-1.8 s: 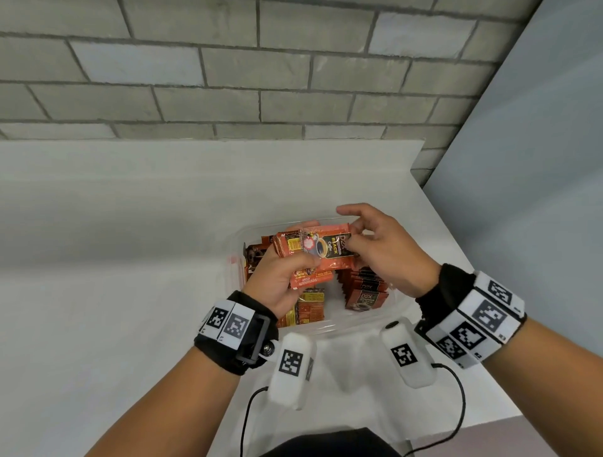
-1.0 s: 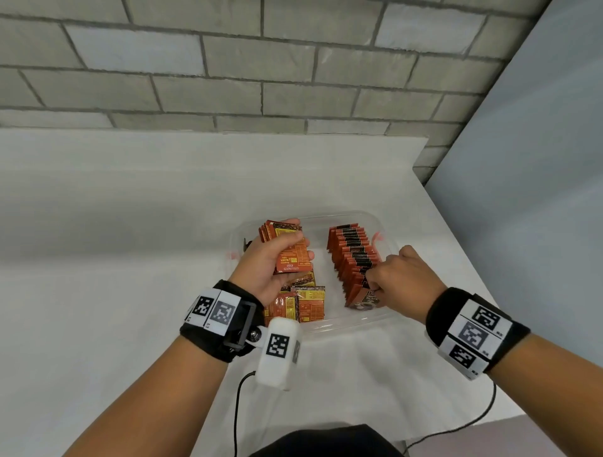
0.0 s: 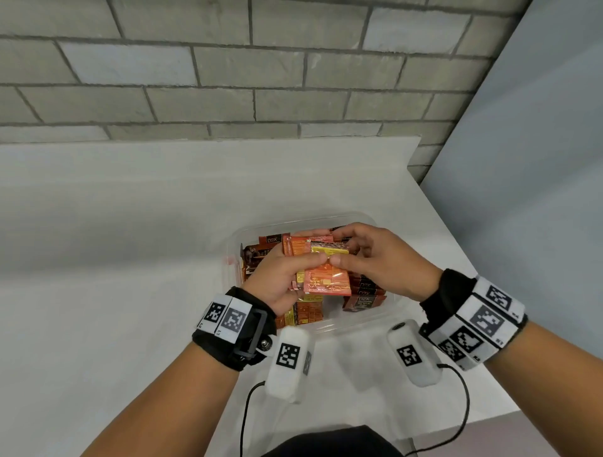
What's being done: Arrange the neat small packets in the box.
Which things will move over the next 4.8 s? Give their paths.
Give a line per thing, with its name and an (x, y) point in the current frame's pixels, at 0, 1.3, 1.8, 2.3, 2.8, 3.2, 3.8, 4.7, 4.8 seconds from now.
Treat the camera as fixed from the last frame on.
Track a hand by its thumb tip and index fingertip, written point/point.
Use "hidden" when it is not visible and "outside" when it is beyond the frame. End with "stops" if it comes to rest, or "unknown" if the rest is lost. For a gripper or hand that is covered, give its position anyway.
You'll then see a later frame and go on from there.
stack of orange coffee packets: (303, 258) (291, 257) (295, 261) (295, 260) (308, 263) (290, 250) (303, 249) (289, 255) (290, 255)
orange and black coffee packet: (327, 271) (360, 279) (359, 300) (358, 302) (362, 302) (362, 302) (362, 302) hidden hidden
orange and black coffee packet: hidden (295, 259) (298, 263) (298, 264) (324, 269) (328, 265) (343, 245) (356, 301) (356, 300)
left hand: (326, 256)/(330, 235) (312, 247)/(310, 229) (316, 250)/(314, 233) (300, 243)/(309, 232) (330, 257)/(332, 236) (314, 248)/(312, 220) (333, 250)/(324, 215) (307, 241)/(306, 224) (307, 240)/(305, 224)
right hand: (330, 257)/(327, 238) (368, 273)/(367, 271) (373, 290)/(369, 296) (370, 302)/(377, 293) (337, 262)/(329, 242) (334, 284)/(333, 266) (353, 240)/(343, 224) (361, 299)/(346, 300) (363, 294)/(351, 292)

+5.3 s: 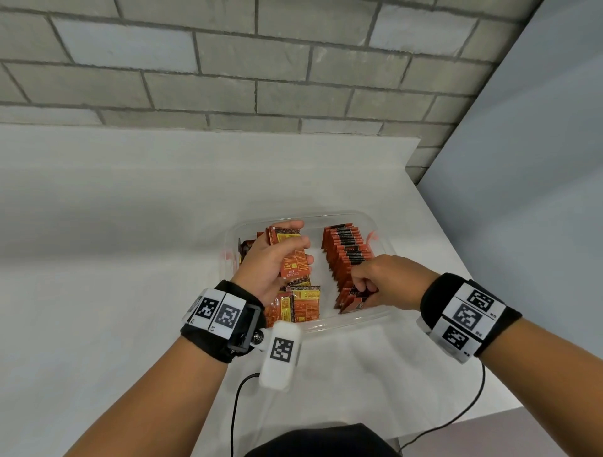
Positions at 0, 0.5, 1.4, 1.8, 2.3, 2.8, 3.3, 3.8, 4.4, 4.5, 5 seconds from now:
stack of orange coffee packets: (290, 252) (292, 252) (290, 254) (289, 253) (285, 253) (284, 254) (283, 253) (283, 253) (274, 251) (270, 250) (223, 269)
left hand: (308, 238)/(307, 222) (301, 232)/(307, 226) (299, 234)/(305, 227) (297, 233)/(303, 226) (292, 233)/(298, 226) (291, 234)/(297, 227) (290, 234)/(296, 227) (291, 233)/(296, 226) (280, 233)/(288, 226) (275, 235)/(284, 225) (225, 254)/(238, 239)
right hand: (362, 303)/(362, 291) (358, 286)/(332, 280) (355, 307)/(339, 302) (355, 297)/(329, 286) (361, 300)/(332, 309) (362, 306)/(341, 314) (359, 305)/(333, 306) (356, 304)/(335, 297) (370, 222)/(342, 209) (365, 239)/(340, 230) (304, 283)/(296, 273)

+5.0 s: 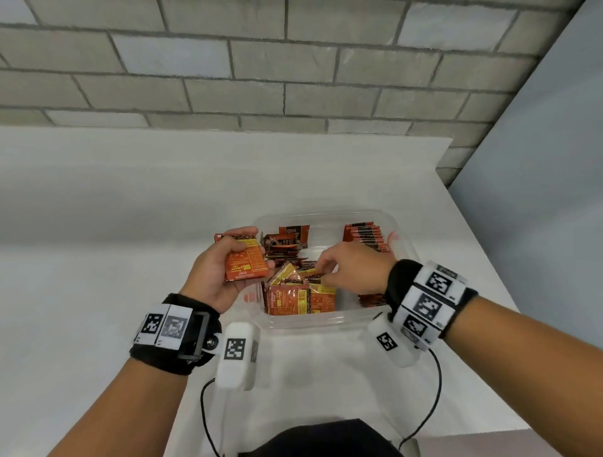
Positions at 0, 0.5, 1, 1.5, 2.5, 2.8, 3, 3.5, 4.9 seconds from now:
stack of orange coffee packets: (244, 258) (218, 268) (217, 268) (247, 247) (295, 258) (298, 253) (296, 246) (292, 224) (301, 249)
bunch of loose orange packets: (300, 295) (278, 296) (277, 297) (298, 226) (317, 237) (316, 227) (314, 227) (317, 221) (343, 222)
left hand: (246, 245)/(259, 231) (218, 250)/(232, 240) (218, 250)/(232, 240) (244, 210)/(266, 215) (318, 245)/(335, 231) (317, 230)/(331, 220) (318, 243)/(322, 222) (312, 236)/(311, 218) (315, 238)/(319, 236)
right hand: (320, 276)/(313, 267) (289, 295)/(301, 280) (287, 302)/(298, 288) (314, 225)/(302, 226) (313, 247)/(307, 208) (319, 240)/(318, 198) (334, 232)/(328, 195) (342, 229)/(337, 221) (350, 225)/(338, 217)

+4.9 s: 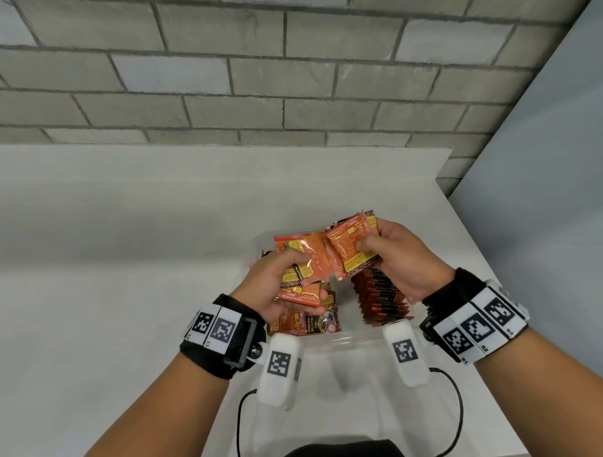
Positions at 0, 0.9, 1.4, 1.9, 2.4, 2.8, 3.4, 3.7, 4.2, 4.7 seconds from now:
stack of orange coffee packets: (303, 269) (306, 267) (308, 270) (304, 270) (332, 270) (317, 273) (326, 269) (326, 270) (318, 270) (299, 267)
bunch of loose orange packets: (347, 245) (343, 257) (353, 263) (351, 266) (337, 270) hidden hidden hidden hidden hidden
left hand: (318, 257)/(322, 254) (332, 267)/(336, 251) (323, 272)/(328, 254) (321, 263)/(323, 254) (343, 251)/(345, 251) (331, 266)/(333, 266) (328, 243)/(349, 249) (340, 249)/(350, 249) (336, 269)/(345, 259) (319, 271)/(332, 253)
right hand: (353, 243)/(341, 235) (344, 260)/(330, 252) (350, 265)/(342, 256) (348, 268)/(341, 258) (333, 269)/(317, 259) (309, 291)/(328, 206) (311, 312)/(313, 204) (316, 313)/(318, 207) (303, 309)/(310, 208) (330, 259)/(329, 217)

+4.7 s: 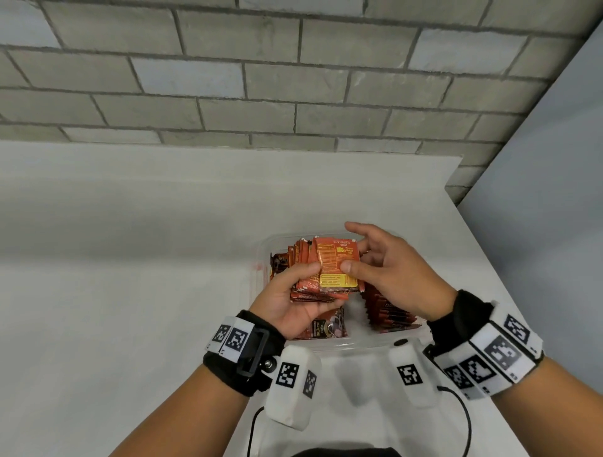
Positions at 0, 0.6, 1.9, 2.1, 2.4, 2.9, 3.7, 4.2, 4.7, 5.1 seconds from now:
stack of orange coffee packets: (309, 270) (303, 259) (269, 245) (269, 246) (268, 247) (267, 248) (267, 248) (272, 249) (292, 263) (289, 260)
orange and black coffee packet: (337, 264) (318, 256) (340, 238) (339, 256) (339, 259) (337, 263) (331, 259) (333, 261) hidden hidden
orange and black coffee packet: hidden hidden (277, 241) (277, 242) (276, 243) (275, 245) (276, 245) (281, 245) (324, 254) (306, 259)
left hand: (330, 275)/(342, 258) (308, 245)/(327, 233) (287, 240)/(282, 235) (281, 244)/(281, 235) (279, 245)/(280, 236) (277, 244)/(282, 234) (281, 241)/(281, 234) (278, 246)/(285, 235) (305, 244)/(320, 244) (314, 265)/(320, 248)
right hand: (339, 263)/(340, 222) (328, 290)/(321, 271) (346, 224)/(343, 223) (343, 241)/(339, 242) (345, 244)/(341, 246) (345, 246)/(341, 248) (348, 238)/(345, 245) (319, 244)/(324, 243) (330, 247)/(328, 224) (314, 289)/(310, 276)

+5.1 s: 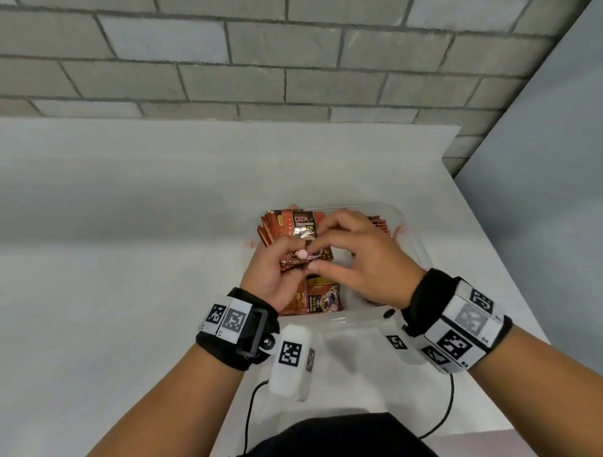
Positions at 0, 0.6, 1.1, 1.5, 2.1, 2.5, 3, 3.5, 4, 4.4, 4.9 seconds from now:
stack of orange coffee packets: (283, 236) (266, 226) (263, 225) (263, 226) (262, 225) (264, 226) (266, 230) (287, 237) (287, 237) (291, 238) (266, 227)
orange and black coffee packet: (300, 234) (324, 221) (329, 232) (330, 232) (329, 232) (328, 233) stops
orange and black coffee packet: hidden (274, 224) (271, 222) (270, 223) (271, 222) (271, 223) (284, 237) (328, 220) (310, 237) (322, 244) (330, 228)
left hand: (308, 240)/(314, 223) (289, 220)/(286, 211) (280, 217)/(281, 211) (280, 217)/(282, 212) (279, 218)/(282, 213) (279, 218)/(282, 211) (283, 226)/(287, 206) (295, 218)/(309, 220) (316, 243)/(317, 218) (323, 252)/(319, 209) (292, 222)/(282, 218)
right hand: (309, 265)/(305, 251) (340, 207)/(339, 204) (344, 222)/(340, 223) (346, 216)/(343, 219) (354, 215)/(354, 221) (352, 212)/(353, 217) (299, 202)/(303, 205) (336, 223)/(344, 220) (338, 235)/(340, 216) (329, 229)/(325, 197) (345, 218)/(346, 217)

